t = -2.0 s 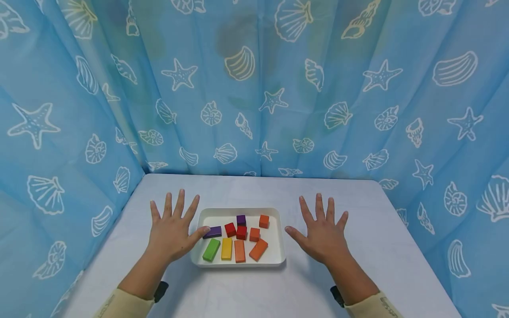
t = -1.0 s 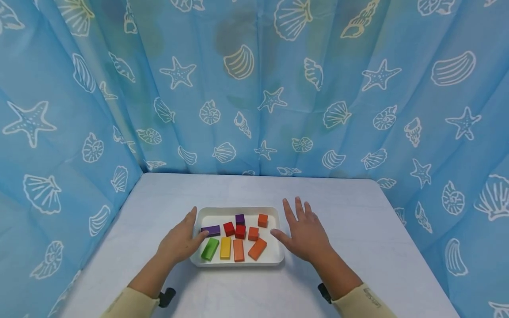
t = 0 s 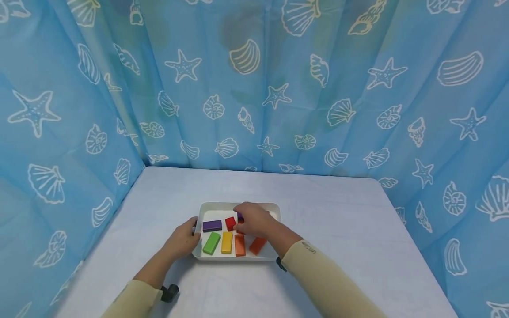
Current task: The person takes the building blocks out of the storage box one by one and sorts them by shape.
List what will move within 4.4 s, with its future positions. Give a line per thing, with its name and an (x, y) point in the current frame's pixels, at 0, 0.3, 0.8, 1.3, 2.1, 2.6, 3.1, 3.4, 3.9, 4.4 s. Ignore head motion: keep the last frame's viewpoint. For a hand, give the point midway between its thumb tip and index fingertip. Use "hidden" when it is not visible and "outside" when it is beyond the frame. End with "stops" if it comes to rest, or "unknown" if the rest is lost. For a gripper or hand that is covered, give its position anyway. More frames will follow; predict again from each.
red cube block: (231, 223) (231, 223) (230, 223) (242, 213) (288, 208) (297, 221) stops
right hand: (239, 218) (234, 220) (234, 221) (245, 211) (290, 207) (299, 219) (299, 215) (284, 206) (249, 210) (249, 211)

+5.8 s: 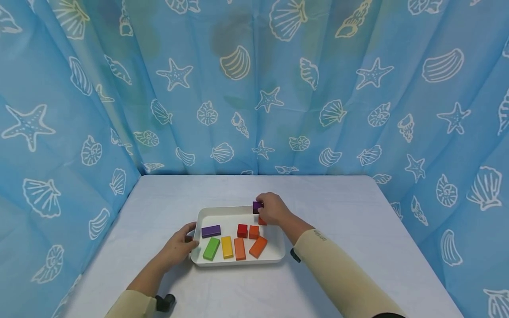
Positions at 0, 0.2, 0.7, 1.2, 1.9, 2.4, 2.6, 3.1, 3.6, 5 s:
purple cube block: (258, 208) (263, 206) (279, 206) (291, 208) (305, 214) (305, 221) (304, 221) (304, 221) hidden (304, 222)
right hand: (261, 204) (266, 203) (282, 204) (293, 204) (306, 211) (307, 217) (306, 218) (306, 217) (294, 209) (267, 216)

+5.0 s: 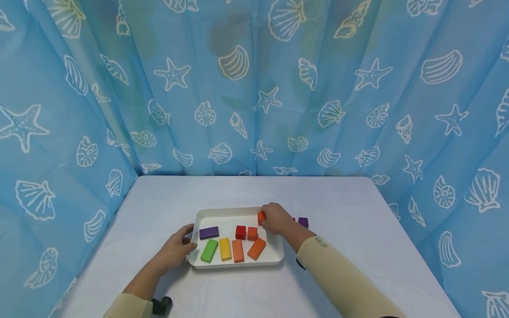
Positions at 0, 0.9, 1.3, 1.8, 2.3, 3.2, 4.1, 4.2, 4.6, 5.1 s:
orange cube block: (262, 217) (278, 208) (290, 208) (304, 212) (315, 218) (315, 224) stops
right hand: (265, 217) (281, 207) (292, 207) (307, 211) (318, 216) (317, 222) (311, 216) (305, 214) (277, 213) (250, 222)

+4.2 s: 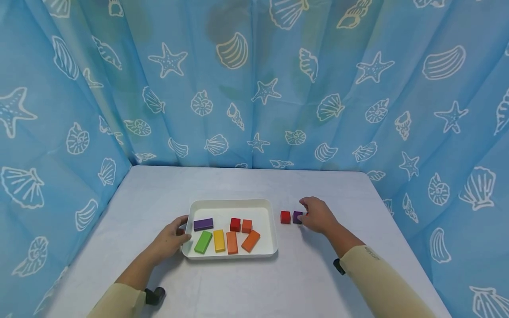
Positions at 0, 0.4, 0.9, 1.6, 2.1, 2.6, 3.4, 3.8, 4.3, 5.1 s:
red cube block: (235, 224) (235, 224) (235, 224) (236, 222) (251, 210) (276, 202) (323, 212) (323, 219) stops
right hand: (301, 208) (273, 207) (246, 215) (241, 221) (255, 208) (281, 200) (326, 209) (326, 217) (326, 217) (323, 212)

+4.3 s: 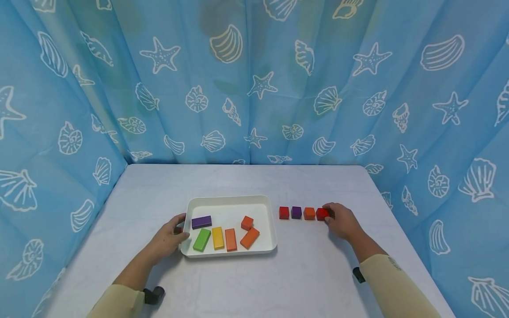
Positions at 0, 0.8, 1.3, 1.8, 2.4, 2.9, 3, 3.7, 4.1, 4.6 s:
orange cube block: (247, 223) (247, 223) (247, 223) (247, 223) (246, 223) (245, 224) (245, 223) (271, 206) (285, 203) (294, 202)
right hand: (325, 212) (321, 207) (296, 200) (256, 207) (251, 218) (250, 221) (250, 221) (274, 203) (288, 201) (298, 199)

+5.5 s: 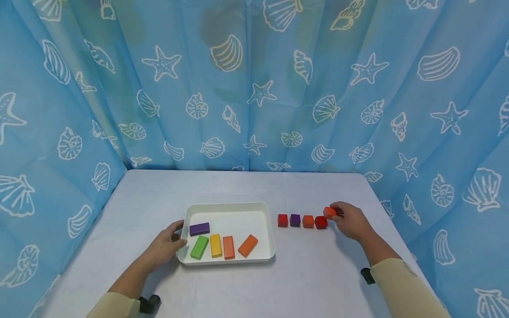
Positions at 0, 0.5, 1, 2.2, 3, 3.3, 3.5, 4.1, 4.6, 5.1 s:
orange cube block: (329, 213) (336, 218) (334, 223) stops
right hand: (332, 212) (339, 217) (337, 221) (289, 205) (224, 213) (213, 222) (211, 225) (208, 225) (205, 226) (210, 226)

